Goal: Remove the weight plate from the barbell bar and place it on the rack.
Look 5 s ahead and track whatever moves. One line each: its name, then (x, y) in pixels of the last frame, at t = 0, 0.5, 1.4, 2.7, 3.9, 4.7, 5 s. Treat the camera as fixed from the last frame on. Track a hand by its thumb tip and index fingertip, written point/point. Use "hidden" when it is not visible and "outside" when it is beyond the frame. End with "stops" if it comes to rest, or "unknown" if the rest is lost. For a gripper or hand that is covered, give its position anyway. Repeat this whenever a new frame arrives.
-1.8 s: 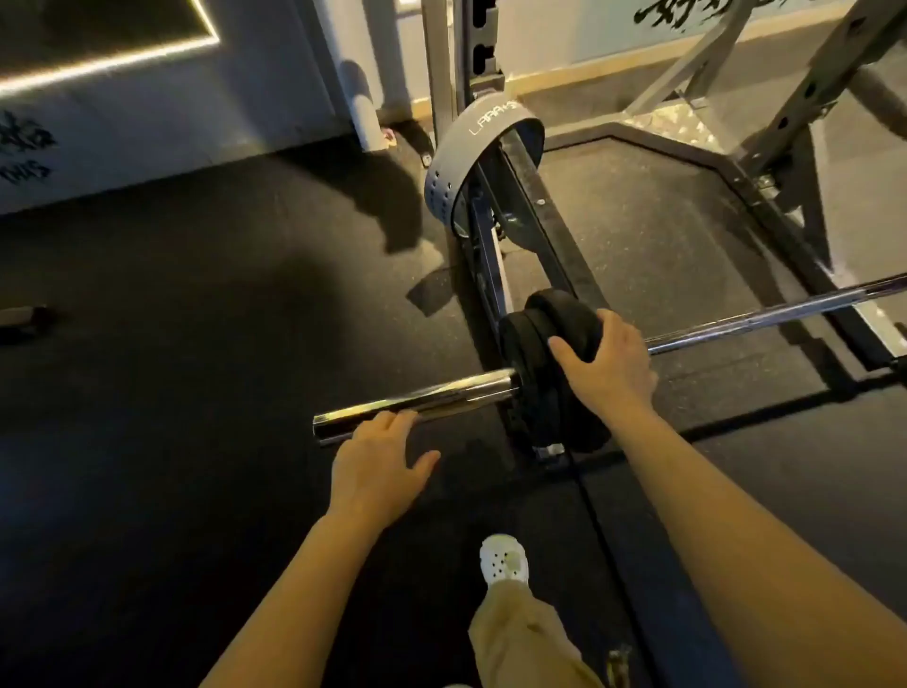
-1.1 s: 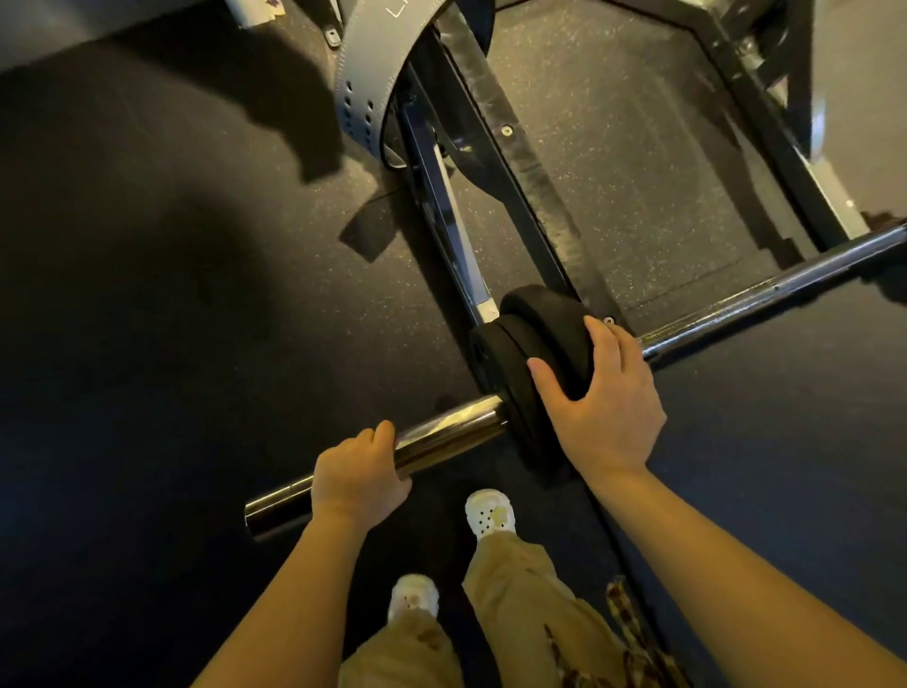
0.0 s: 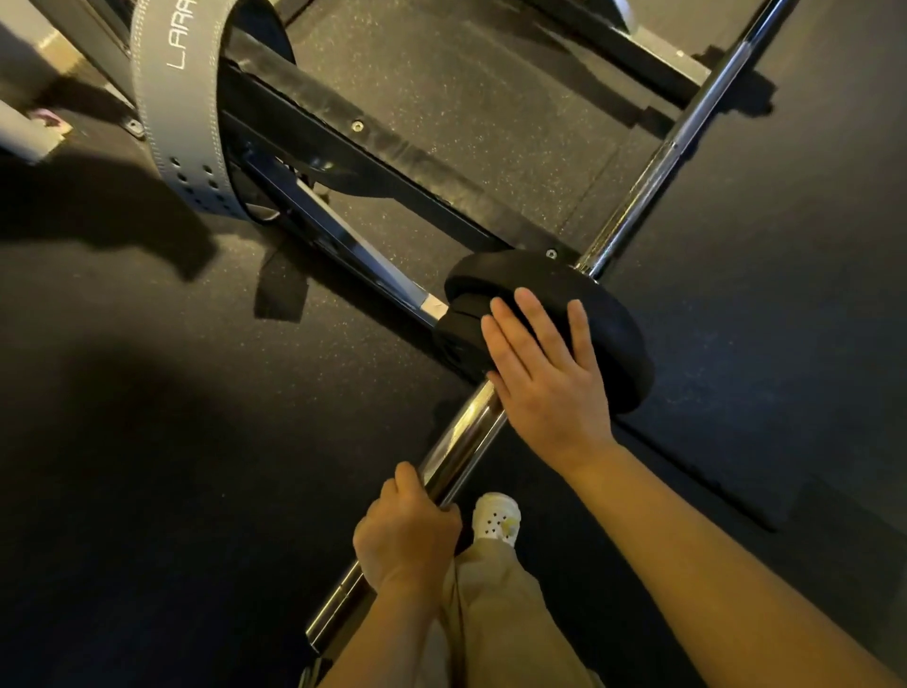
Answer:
small black weight plate: (499, 360) (506, 366) (488, 372) (496, 391) (472, 399) (481, 415) (458, 401)
left hand: (450, 490)/(423, 482) (453, 494)/(418, 479) (451, 490)/(418, 479) (450, 492)/(417, 473) (446, 500)/(416, 467) (475, 367)/(489, 354) (424, 374)/(430, 387)
right hand: (504, 367)/(496, 312) (469, 344)/(458, 304) (428, 353)/(427, 342) (407, 363)/(446, 347) (465, 459)/(490, 444) (516, 423)/(498, 462) (469, 398)/(475, 437)

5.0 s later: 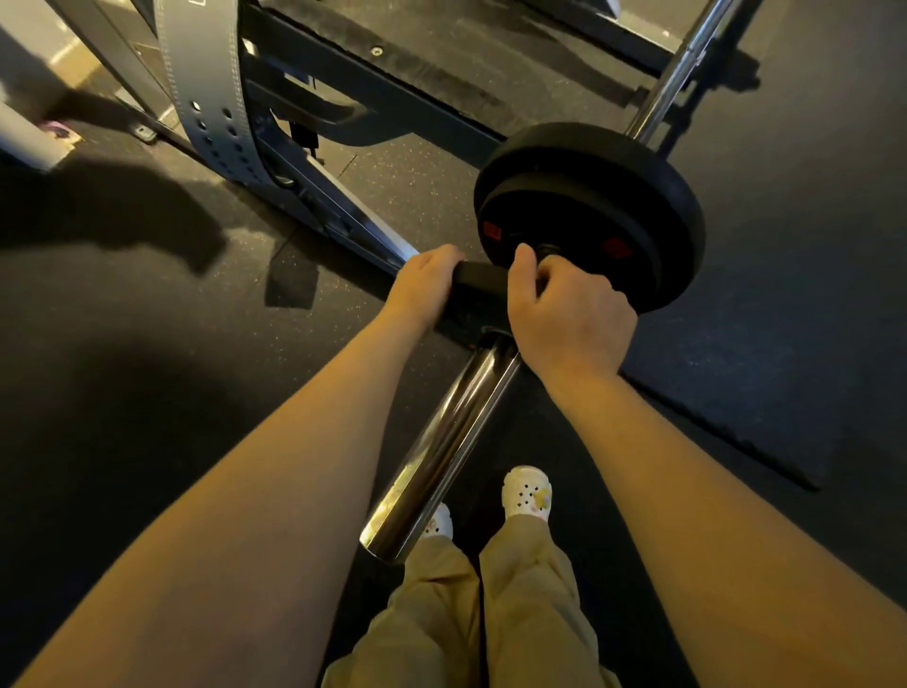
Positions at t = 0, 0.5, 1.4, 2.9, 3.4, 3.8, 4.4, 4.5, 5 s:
small black weight plate: (499, 302) (526, 329) (517, 344) (448, 409) (449, 417) (462, 418) (437, 428) (446, 431) (407, 471)
left hand: (470, 247)/(473, 274) (525, 255)/(517, 296) (544, 309)/(523, 296) (400, 341)/(423, 371) (413, 350)/(428, 383) (397, 336)/(409, 374) (370, 350)/(393, 383) (381, 352)/(398, 388) (348, 391)/(365, 423)
right hand: (526, 245)/(531, 301) (603, 324)/(570, 348) (594, 349)/(569, 367) (514, 374)/(497, 432) (508, 389)/(499, 435) (530, 422)/(502, 421) (512, 419)/(498, 449) (522, 424)/(509, 450) (478, 472)/(463, 491)

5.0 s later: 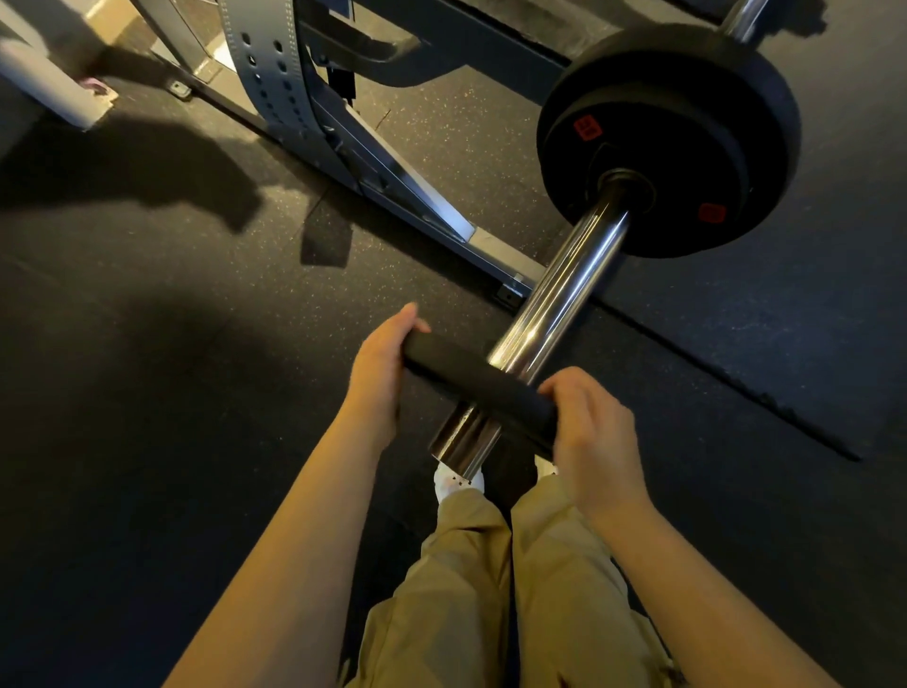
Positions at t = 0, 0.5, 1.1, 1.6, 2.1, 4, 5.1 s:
small black weight plate: (480, 387) (484, 409) (450, 436) (463, 462) (440, 633) hidden hidden
left hand: (420, 310)/(438, 341) (407, 324)/(431, 358) (387, 342)/(412, 380) (379, 358)/(407, 399) (347, 579)/(360, 581) unknown
right hand: (556, 387)/(536, 409) (551, 408)/(535, 428) (528, 443)/(510, 469) (529, 464)/(506, 473) (454, 565)/(462, 584) unknown

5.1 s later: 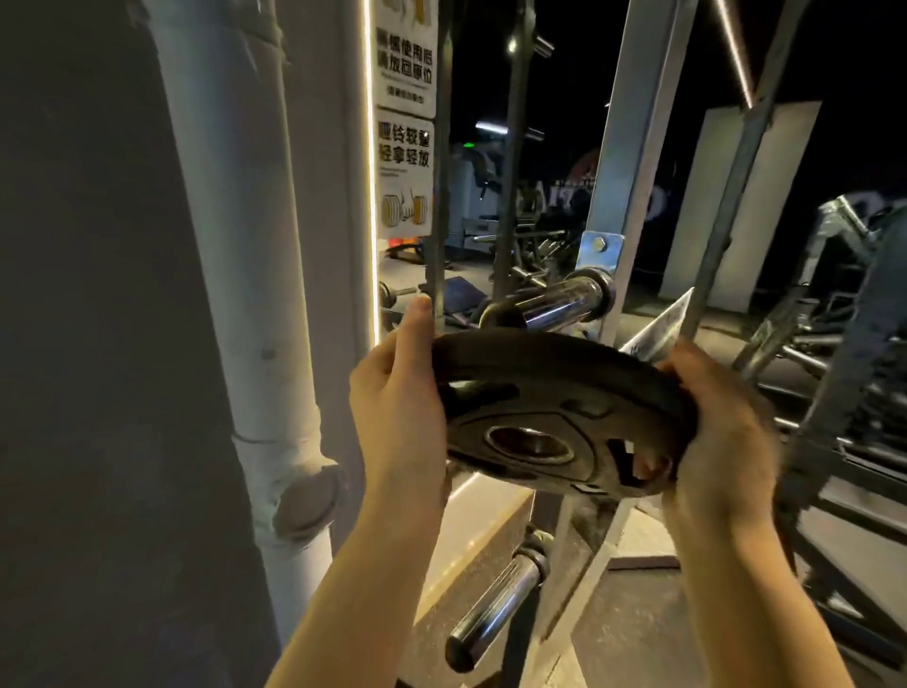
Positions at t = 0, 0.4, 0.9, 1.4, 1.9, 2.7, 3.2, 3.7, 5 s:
small black weight plate: (553, 417) (541, 323) (516, 317) (513, 320) (523, 319) (515, 323) (518, 321) (518, 328) (548, 317)
left hand: (429, 291)/(472, 354) (440, 206)/(469, 264) (420, 238)/(449, 282) (451, 295)/(440, 299) (513, 237)/(478, 242) (434, 268)/(439, 299) (444, 251)/(449, 282) (433, 282)/(464, 306) (491, 248)/(498, 280)
right hand: (682, 342)/(642, 384) (649, 223)/(618, 272) (592, 220)/(574, 281) (581, 201)/(570, 273) (621, 275)/(580, 318) (510, 196)/(543, 263) (515, 221)/(541, 270) (448, 217)/(497, 225) (544, 206)/(566, 248)

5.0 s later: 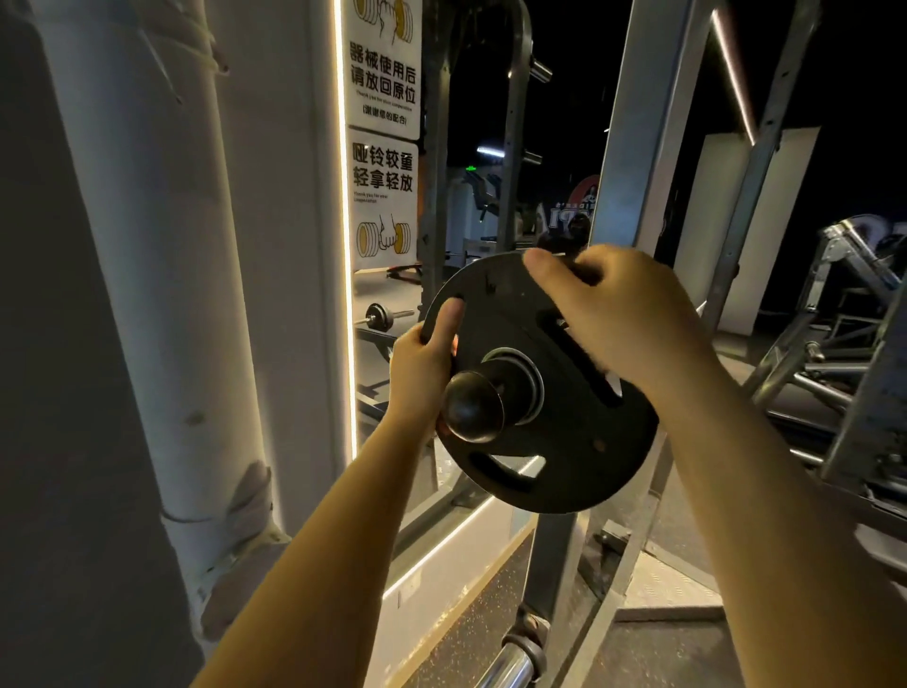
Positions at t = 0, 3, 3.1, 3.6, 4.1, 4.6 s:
small black weight plate: (536, 386) (564, 367) (560, 368) (572, 362) (590, 355) (593, 350)
right hand: (526, 248)/(558, 300) (518, 281)/(525, 262) (541, 281)/(545, 258) (587, 296)/(602, 286) (578, 248)/(606, 271) (661, 308)/(661, 324)

